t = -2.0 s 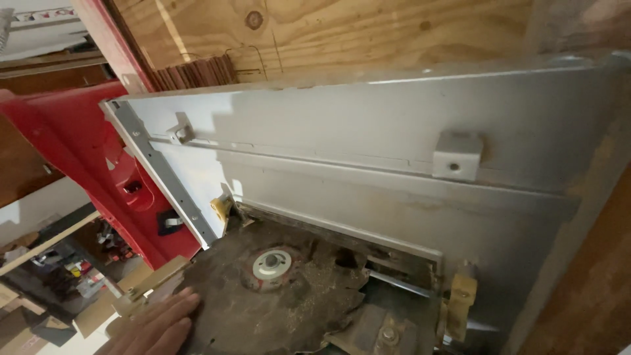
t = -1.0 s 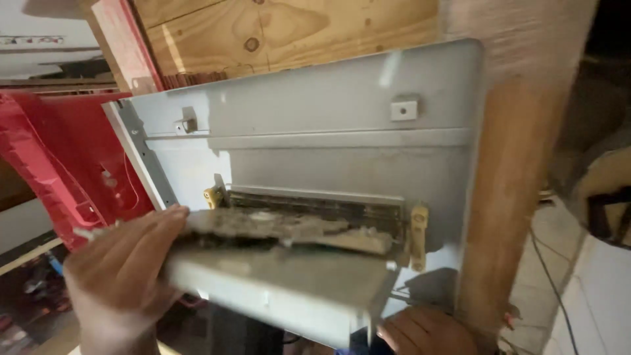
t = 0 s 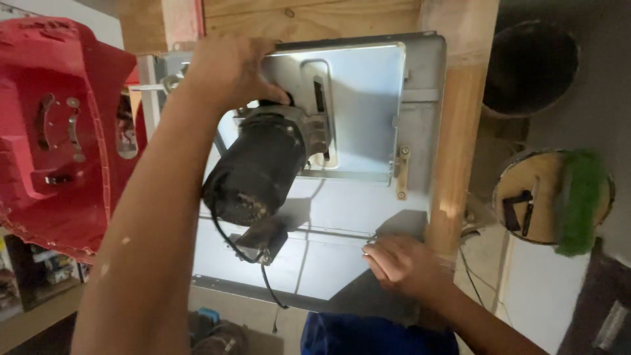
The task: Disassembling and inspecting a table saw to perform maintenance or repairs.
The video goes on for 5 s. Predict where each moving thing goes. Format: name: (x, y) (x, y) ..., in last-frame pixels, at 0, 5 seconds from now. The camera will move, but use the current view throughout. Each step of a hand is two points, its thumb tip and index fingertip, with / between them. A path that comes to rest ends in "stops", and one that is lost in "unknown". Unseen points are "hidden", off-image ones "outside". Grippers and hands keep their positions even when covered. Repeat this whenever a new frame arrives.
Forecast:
saw motor and blade assembly on metal plate: (291, 133) (307, 126)
left hand: (286, 101)/(272, 52) (283, 99)/(284, 43)
right hand: (366, 254)/(368, 249) (303, 348)/(324, 342)

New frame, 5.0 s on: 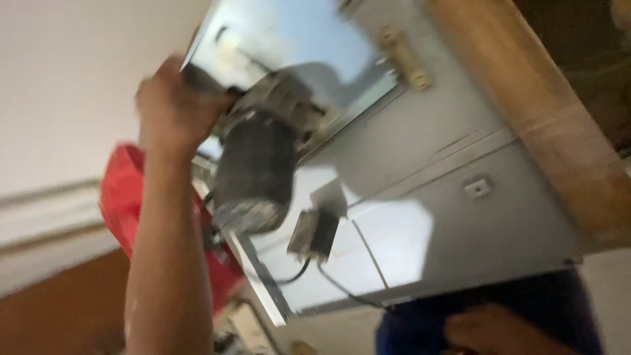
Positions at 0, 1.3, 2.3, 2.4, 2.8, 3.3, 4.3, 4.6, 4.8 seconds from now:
saw motor and blade assembly on metal plate: (276, 108) (266, 150) (274, 129) (269, 139) (281, 125) (276, 111) (276, 103) stops
black switch box with power cord: (314, 235) (368, 296) (386, 273) (391, 270) (386, 276) (387, 268) (383, 261) (380, 254) (382, 254)
left hand: (235, 95)/(200, 47) (217, 115)/(214, 122) (227, 101)/(228, 95) (225, 109)/(229, 101) (231, 83)/(236, 78) (252, 103)/(230, 80) (246, 102)/(227, 68) (244, 101)/(235, 79) (245, 102)/(227, 81)
right hand: outside (394, 307)/(374, 274) (402, 287)/(405, 255) (408, 285)/(411, 255) (400, 294)/(407, 259) (402, 286)/(415, 252) (398, 285)/(418, 251) (393, 286)/(421, 244) (398, 280)/(420, 245)

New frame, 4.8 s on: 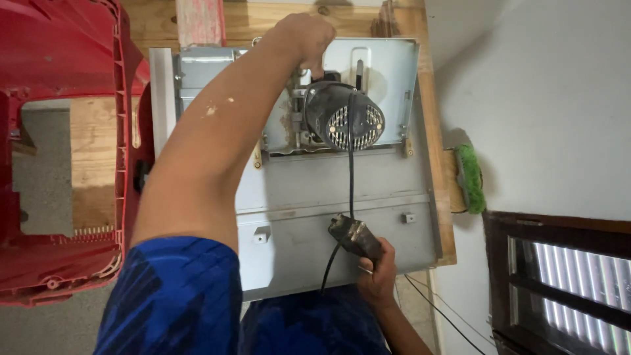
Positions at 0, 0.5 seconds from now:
black switch box with power cord: (356, 238) (347, 250)
left hand: (312, 81)/(309, 58) (317, 73)/(329, 61)
right hand: (367, 257)/(377, 239) (360, 268)/(367, 243)

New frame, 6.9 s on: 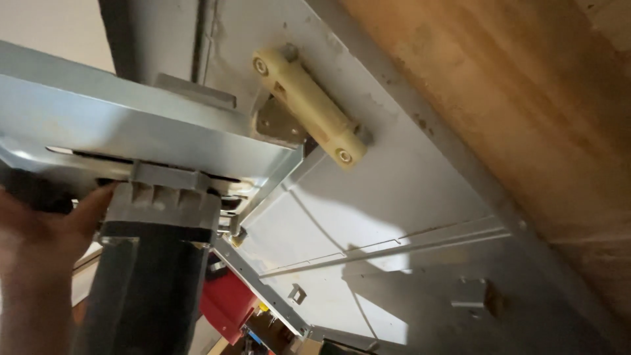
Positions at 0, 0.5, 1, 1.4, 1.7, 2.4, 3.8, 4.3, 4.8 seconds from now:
saw motor and blade assembly on metal plate: (158, 192) (158, 193) (178, 212) (212, 218) (217, 244) (208, 342) (200, 297) stops
left hand: (112, 185)/(39, 143) (113, 168)/(83, 169) (115, 213)/(19, 227) (141, 239)/(70, 268) (118, 272)/(80, 317) outside outside outside outside

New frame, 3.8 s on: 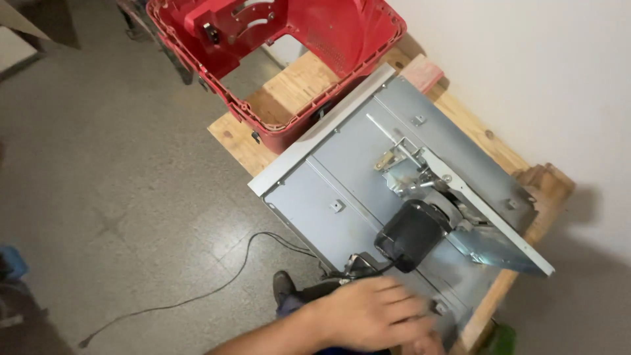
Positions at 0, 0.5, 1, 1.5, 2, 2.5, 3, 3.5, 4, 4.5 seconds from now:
saw motor and blade assembly on metal plate: (444, 209) (444, 209) (444, 209) (444, 209) (444, 209) (444, 209) (444, 209) (459, 212) (444, 214) (444, 212)
small metal hex key: hidden (313, 344) outside outside outside (498, 340) (539, 268) (532, 246) (506, 244) hidden
left hand: (421, 330)/(432, 320) (305, 349)/(297, 343) outside (311, 354)/outside outside outside (523, 267)/(499, 227) (518, 260)/(542, 234) (500, 262)/(533, 232) (498, 266)/(529, 233)
right hand: (405, 320)/(411, 317) (322, 343)/(319, 345) outside outside outside (498, 341)/(484, 341) (544, 273)/(544, 280) (542, 253)/(536, 243) (519, 258)/(517, 249) (525, 255)/(519, 248)

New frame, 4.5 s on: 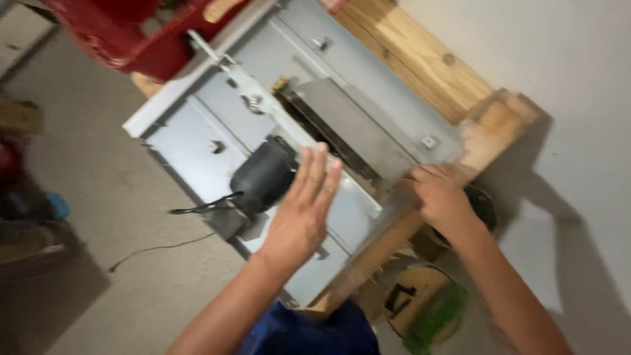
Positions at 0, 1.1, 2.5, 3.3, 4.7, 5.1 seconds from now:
small metal hex key: hidden (394, 189) hidden (398, 185) hidden (415, 185)
left hand: (315, 206)/(338, 165) (314, 188)/(352, 152) (306, 192)/(351, 150) (308, 190)/(348, 153) (316, 192)/(344, 156) (321, 188)/(352, 149)
right hand: (408, 198)/(404, 189) (389, 198)/(389, 180) (414, 205)/(408, 190) (421, 196)/(430, 206) (399, 178)/(394, 184) (417, 200)/(418, 181)

